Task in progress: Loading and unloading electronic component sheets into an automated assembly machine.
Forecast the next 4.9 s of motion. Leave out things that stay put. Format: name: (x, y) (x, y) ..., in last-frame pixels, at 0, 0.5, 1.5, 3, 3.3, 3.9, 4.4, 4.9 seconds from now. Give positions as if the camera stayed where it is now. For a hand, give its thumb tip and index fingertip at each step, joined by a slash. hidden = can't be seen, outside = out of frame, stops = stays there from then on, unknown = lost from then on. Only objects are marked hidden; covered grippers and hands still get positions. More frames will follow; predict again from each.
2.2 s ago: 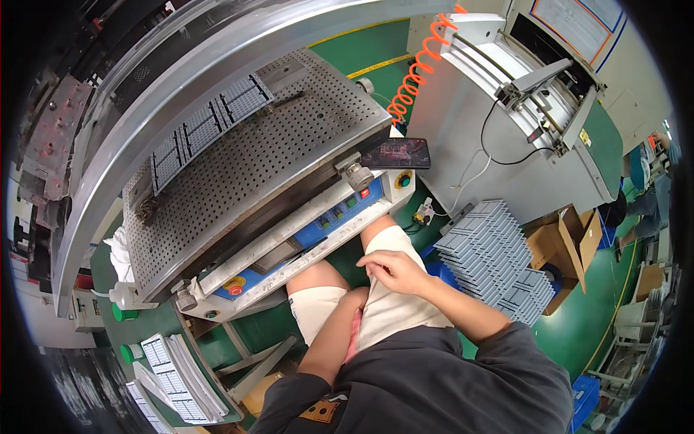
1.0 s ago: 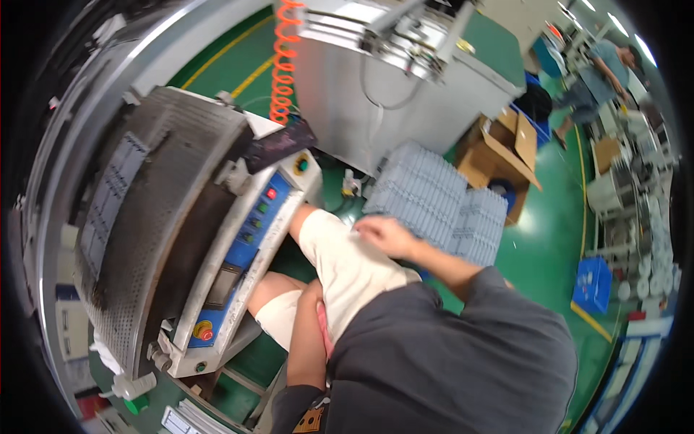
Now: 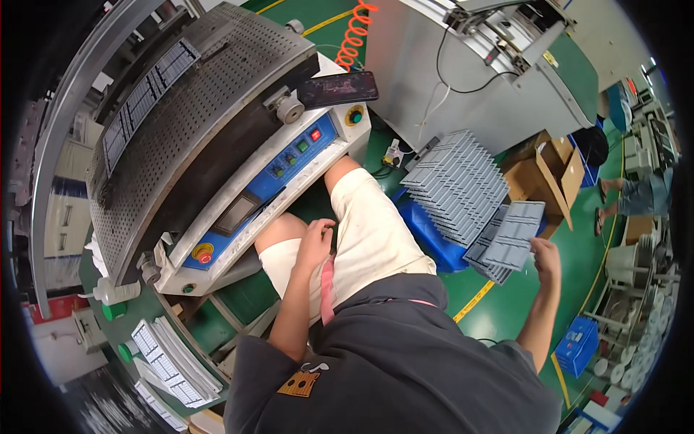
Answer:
white circuit panel with black grid: (514, 234) (423, 187) (396, 172) outside stops
white circuit panel with black grid: (165, 365) (165, 365) (165, 365) (165, 365) (165, 365) (165, 365) (160, 388) (214, 348)
left hand: (331, 231)/(333, 225) (375, 233)/(390, 216) (369, 227)/(385, 211) (331, 227)/(336, 222) (306, 236)/(307, 232) (178, 350)/(158, 351) (184, 373)/(163, 362) (209, 363)/(190, 359)
right hand: (532, 240)/(530, 245) (472, 213)/(464, 220) (465, 234)/(445, 241) (516, 73)/(495, 64) (348, 211)/(343, 202) (340, 232)/(330, 225) (233, 308)/(227, 305) (231, 310)/(219, 296)

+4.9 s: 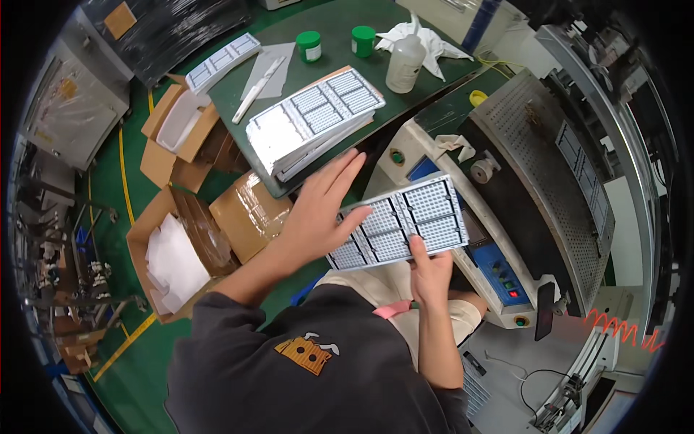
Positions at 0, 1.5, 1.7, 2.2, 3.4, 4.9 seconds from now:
white circuit panel with black grid: (393, 224) (466, 268) (435, 269) (432, 312) hidden (573, 173)
left hand: (362, 204)/(368, 178) (393, 245)/(404, 248) (387, 235)/(396, 243) (389, 276)/(394, 283) (557, 129)/(551, 122) (544, 124)/(530, 111)
right hand: (413, 236)/(421, 219) (522, 324)/(530, 298) (585, 270)/(604, 253) (592, 233)/(608, 215) (598, 229)/(603, 227) (594, 208)/(596, 213)

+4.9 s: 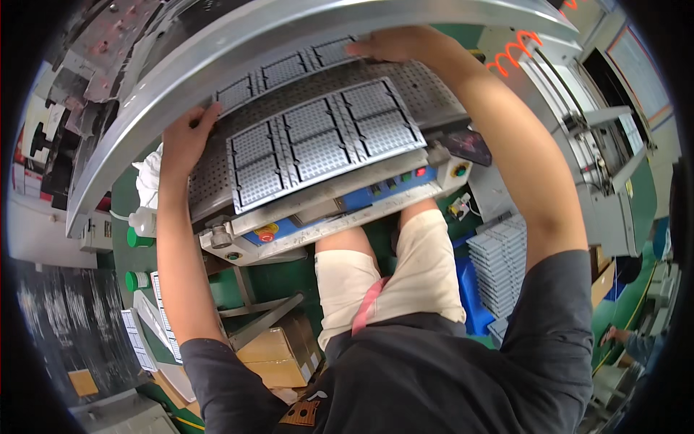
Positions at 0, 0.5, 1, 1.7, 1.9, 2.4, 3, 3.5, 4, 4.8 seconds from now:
white circuit panel with black grid: (314, 139) (314, 139) (352, 184) (439, 266) (443, 256) (460, 270) (558, 331) (514, 293) (511, 288) (506, 233)
white circuit panel with black grid: (284, 71) (307, 59) (307, 59) hidden hidden hidden hidden hidden hidden hidden
left hand: (215, 106)/(204, 116) (388, 273)/(400, 259) (442, 197)/(466, 176) (378, 285)/(400, 274) (392, 287)/(412, 271) (412, 299)/(431, 282) (387, 242)/(393, 241) (380, 242)/(383, 242) (381, 244)/(383, 243) (382, 266)/(378, 258)
right hand: (344, 42)/(360, 35) (354, 202)/(341, 200) (381, 219)/(359, 227) (475, 278)/(456, 274) (484, 275)/(463, 265) (490, 299)/(470, 286) (550, 338)/(540, 343) (515, 299)/(507, 306) (513, 293)/(505, 301) (438, 288)/(437, 277)

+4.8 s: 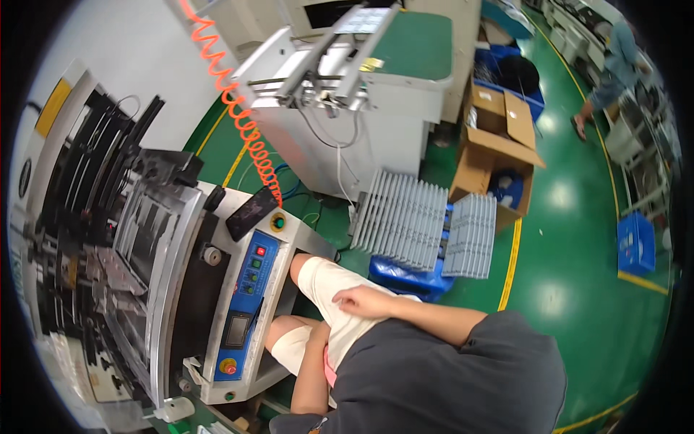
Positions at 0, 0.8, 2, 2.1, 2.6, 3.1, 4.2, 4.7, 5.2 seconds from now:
white circuit panel with black grid: outside outside outside outside outside outside (248, 402) (274, 377) (269, 386)
thin white separator paper: hidden hidden hidden hidden hidden hidden (244, 425) (253, 398) outside
left hand: (335, 319)/(332, 316) (307, 328)/(307, 329) (299, 309)/(300, 308) (299, 310)/(300, 309) (294, 322)/(290, 319) outside (277, 416)/(252, 412) (260, 418)/(262, 415) outside
right hand: (343, 305)/(336, 299) (304, 320)/(302, 320) (299, 307)/(300, 305) (300, 307)/(300, 306) (305, 312)/(304, 309) (308, 311)/(305, 308) (263, 394)/(255, 387) (273, 367)/(259, 359) (274, 379)/(265, 375)

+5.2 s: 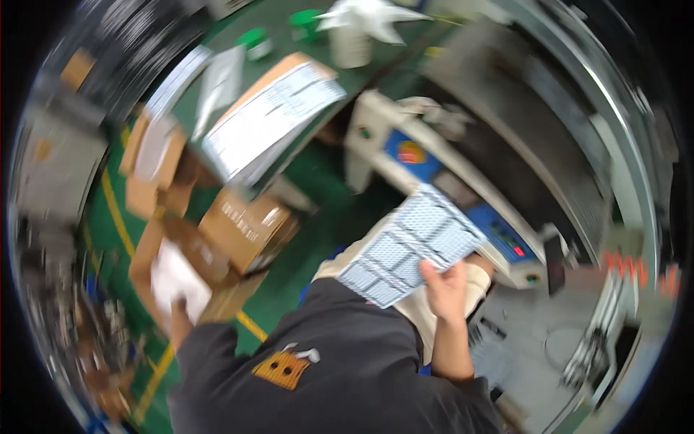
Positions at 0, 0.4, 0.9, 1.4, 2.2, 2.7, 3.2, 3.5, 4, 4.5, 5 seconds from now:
white circuit panel with black grid: hidden (565, 176) (565, 176) (565, 176) (565, 176) (565, 176) (565, 176) (565, 176) (565, 176) (565, 176) (564, 228)
white circuit panel with black grid: (412, 245) (467, 226) (450, 235) (440, 301) (506, 199) (537, 155) (557, 122) (567, 135) (566, 131) (593, 146) (593, 146)
thin white separator paper: (177, 280) (206, 273) (206, 273) (206, 273) hidden hidden hidden hidden hidden hidden hidden
left hand: (176, 276)/(160, 265) (271, 196)/(253, 168) (389, 221)/(406, 222) (392, 278)/(403, 289) (441, 150)/(453, 148) (519, 57)/(520, 47) (530, 78)/(529, 66) (530, 78)/(523, 71) (518, 72)/(506, 66) (473, 272)/(492, 276) (507, 283)/(530, 287)
right hand: (424, 263)/(428, 248) (474, 256)/(487, 237) (595, 263)/(607, 240) (591, 174)/(609, 142) (597, 223)/(617, 187) (613, 177)/(616, 174) (604, 180)/(610, 175) (602, 176)/(602, 181) (595, 165)/(598, 175) (562, 245)/(547, 236) (551, 259)/(538, 248)

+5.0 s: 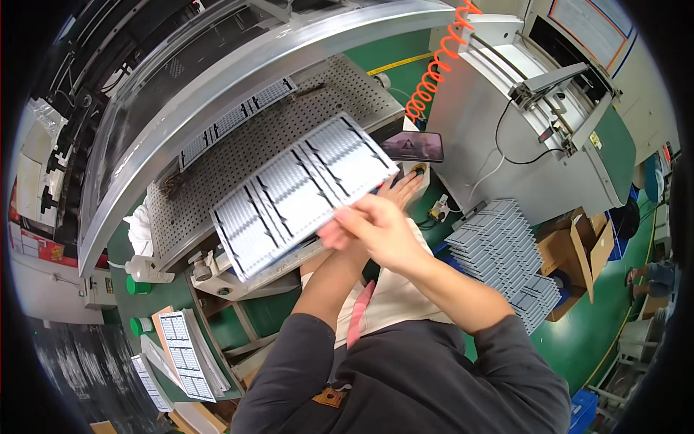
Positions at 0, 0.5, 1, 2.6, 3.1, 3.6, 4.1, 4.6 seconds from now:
white circuit panel with black grid: (298, 193) (431, 256) (445, 268) (518, 286) (530, 297) (530, 297) hidden hidden
white circuit panel with black grid: hidden hidden hidden (551, 321) (551, 321) (539, 313) (564, 289) (508, 270)
left hand: (409, 203)/(423, 177) (367, 253)/(395, 252) (388, 296)/(409, 273) (357, 256)/(359, 257) (356, 258)/(358, 259) (361, 261)/(364, 261) (437, 300)/(447, 286) (440, 313)/(448, 271)
right hand: (339, 208)/(326, 218) (477, 266)/(463, 271) (483, 268)/(460, 258) (515, 284)/(511, 285) (524, 294)/(526, 297) (521, 303)/(520, 309) (572, 317)/(567, 324) (520, 284)/(511, 295)

